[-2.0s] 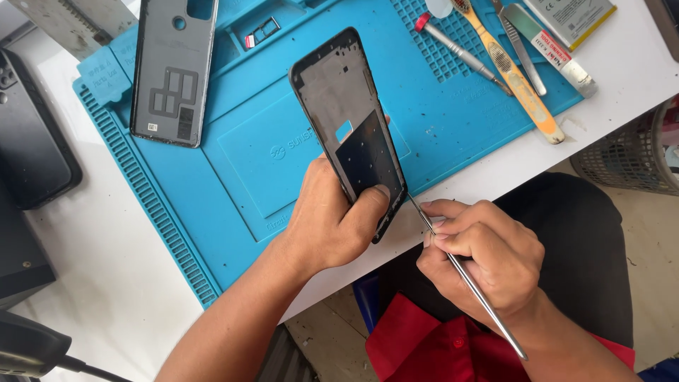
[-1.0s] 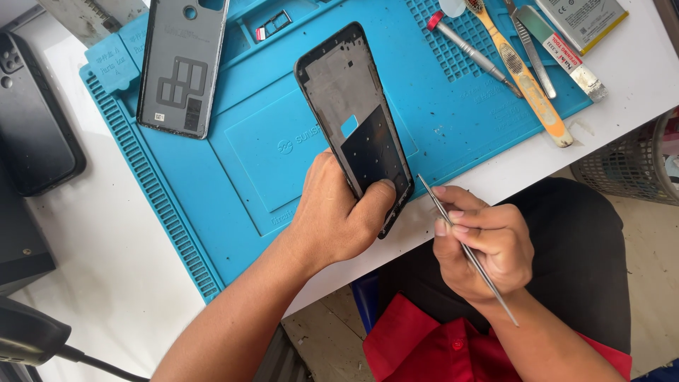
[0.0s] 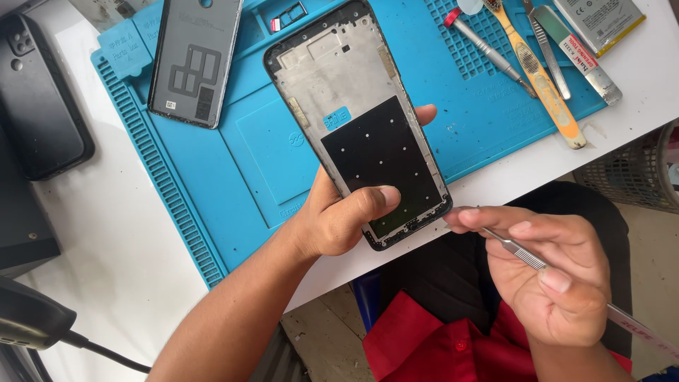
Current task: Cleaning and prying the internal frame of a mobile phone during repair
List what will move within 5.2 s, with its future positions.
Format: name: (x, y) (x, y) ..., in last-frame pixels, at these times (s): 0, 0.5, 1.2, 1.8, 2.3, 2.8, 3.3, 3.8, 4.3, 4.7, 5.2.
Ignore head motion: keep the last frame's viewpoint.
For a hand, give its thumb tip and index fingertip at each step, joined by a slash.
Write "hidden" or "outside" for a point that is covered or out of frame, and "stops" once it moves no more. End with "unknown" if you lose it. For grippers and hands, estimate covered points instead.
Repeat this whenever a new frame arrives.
black and silver phone frame: (361, 123) (358, 130) (397, 152) (392, 150) (395, 151) (389, 144) (391, 148) (377, 135) (380, 135) (388, 145) (377, 134)
metal scalpel scraping tool: (573, 284) (507, 252) (458, 286) (466, 292) (460, 282) (468, 270) (492, 265) (498, 248) (481, 254) (484, 253) (542, 237)
left hand: (392, 193)/(421, 113) (394, 199)/(423, 112) (407, 211)/(445, 136) (404, 207)/(441, 135) (406, 209)/(444, 142) (403, 202)/(437, 131) (403, 204)/(440, 133) (403, 194)/(426, 121) (405, 197)/(430, 127) (409, 208)/(441, 142) (402, 195)/(426, 120)
right hand: (541, 275)/(517, 235) (455, 235)/(457, 212) (452, 237)/(438, 228) (445, 222)/(443, 230) (444, 226)/(439, 228) (442, 229)/(448, 226) (462, 228)/(453, 228) (453, 218)/(457, 218) (433, 223)/(435, 210) (440, 228)/(439, 227) (497, 217)/(493, 213)

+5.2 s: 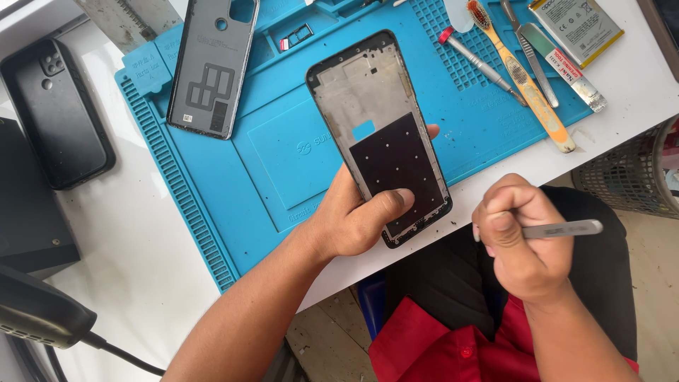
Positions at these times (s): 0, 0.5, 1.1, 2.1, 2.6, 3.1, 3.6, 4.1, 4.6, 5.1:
black and silver phone frame: (382, 139) (383, 133) (386, 133) (379, 131) (360, 136) (357, 140) (351, 142) (350, 142) (346, 143) (344, 143)
metal scalpel scraping tool: (538, 231) (548, 237) (528, 248) (504, 252) (491, 257) (473, 256) (480, 262) (469, 253) (458, 244) (477, 254)
left hand: (406, 194)/(426, 126) (416, 182)/(429, 130) (409, 187)/(421, 181) (405, 178)/(409, 169) (381, 170)/(300, 84) (365, 164)/(294, 83) stops
right hand: (495, 214)/(492, 211) (642, 228)/(522, 223) (472, 217)/(487, 218) (459, 220)/(473, 226) (443, 225)/(455, 229) (436, 220)/(444, 229) (441, 231)/(452, 238) (430, 218)/(439, 230) (422, 210)/(431, 224) (436, 225)/(452, 234)

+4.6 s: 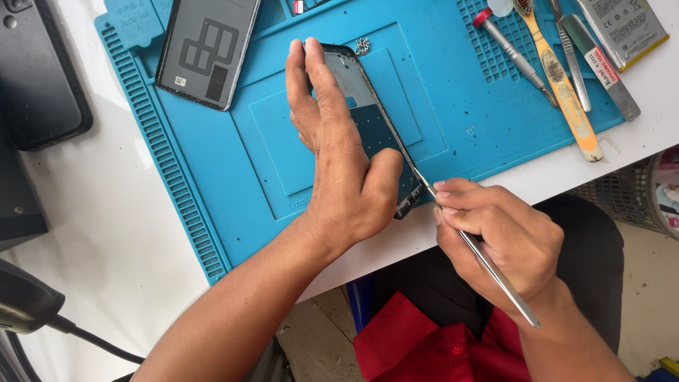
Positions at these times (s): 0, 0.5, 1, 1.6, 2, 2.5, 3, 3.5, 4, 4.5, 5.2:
metal scalpel scraping tool: (475, 248) (495, 261) (478, 247) (497, 250) (477, 247) (498, 244) (508, 240) (502, 242) (501, 243) (488, 241) (504, 239)
left hand: (379, 156)/(310, 49) (378, 156)/(315, 49) (379, 155)/(316, 48) (380, 157)/(321, 47) (379, 156)/(324, 47) (381, 157)/(324, 47) (381, 156)/(327, 48) (381, 155)/(330, 48) stops
right hand: (439, 208)/(448, 224) (452, 225)/(469, 236) (441, 211)/(454, 222) (455, 219)/(474, 227) (441, 212)/(454, 221) (456, 213)/(475, 223) (466, 210)/(482, 217) (460, 211)/(476, 220) (459, 211)/(474, 220) (447, 209)/(466, 221) (460, 207)/(478, 217)

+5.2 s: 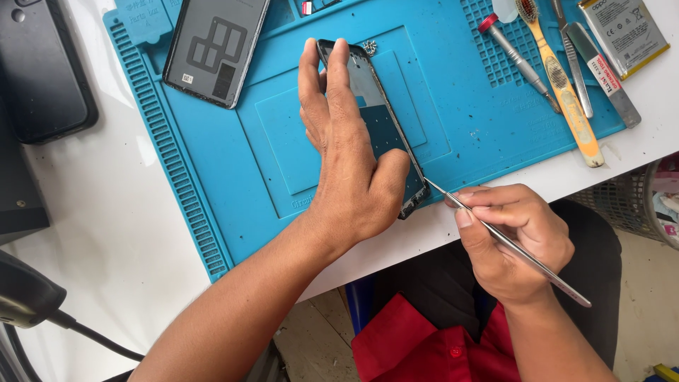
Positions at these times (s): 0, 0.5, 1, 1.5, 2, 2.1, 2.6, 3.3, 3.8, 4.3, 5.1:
metal scalpel scraping tool: (506, 241) (501, 243) (495, 245) (482, 242) (496, 220) (502, 230) (498, 239) (494, 241) (478, 227) (495, 241) (503, 238)
right hand: (463, 208)/(480, 219) (460, 210)/(476, 220) (457, 213)/(475, 223) (446, 208)/(460, 220) (458, 191)/(473, 195) (464, 200)/(481, 206) (459, 207)/(473, 214) (454, 208)/(469, 216) (442, 195)/(456, 202) (453, 207)/(472, 222) (456, 203)/(474, 219)

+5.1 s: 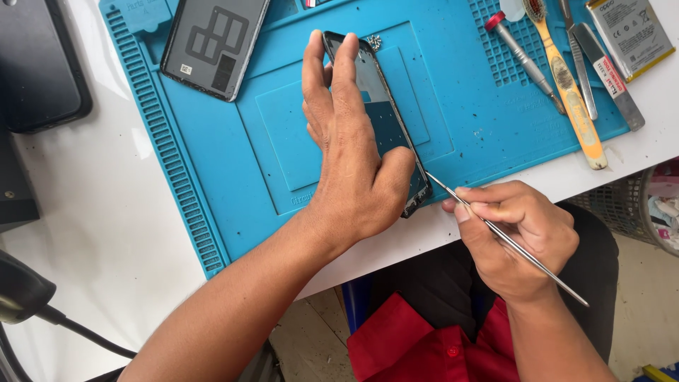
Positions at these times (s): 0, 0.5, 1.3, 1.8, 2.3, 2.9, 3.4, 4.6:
metal scalpel scraping tool: (506, 239) (494, 230) (478, 220) (492, 220) (478, 206) (477, 206) (467, 201) (456, 176)
right hand: (460, 202)/(477, 219) (453, 194)/(466, 204) (438, 186)/(457, 197) (451, 187)/(462, 192) (439, 172)/(452, 177) (436, 170)/(449, 176) (431, 165)/(445, 170) (424, 142)/(436, 148)

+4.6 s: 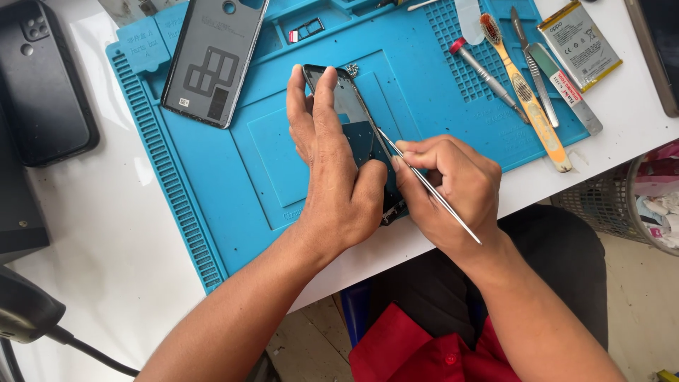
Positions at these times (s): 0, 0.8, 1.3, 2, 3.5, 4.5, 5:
metal scalpel scraping tool: (429, 186) (436, 183) (445, 179) (432, 181) (433, 168) (444, 169) (440, 169)
right hand: (398, 157)/(409, 162) (401, 156)/(411, 159) (407, 155)/(418, 157) (400, 153)/(412, 159) (397, 144)/(409, 146) (405, 145)/(416, 145) (403, 144)/(412, 147)

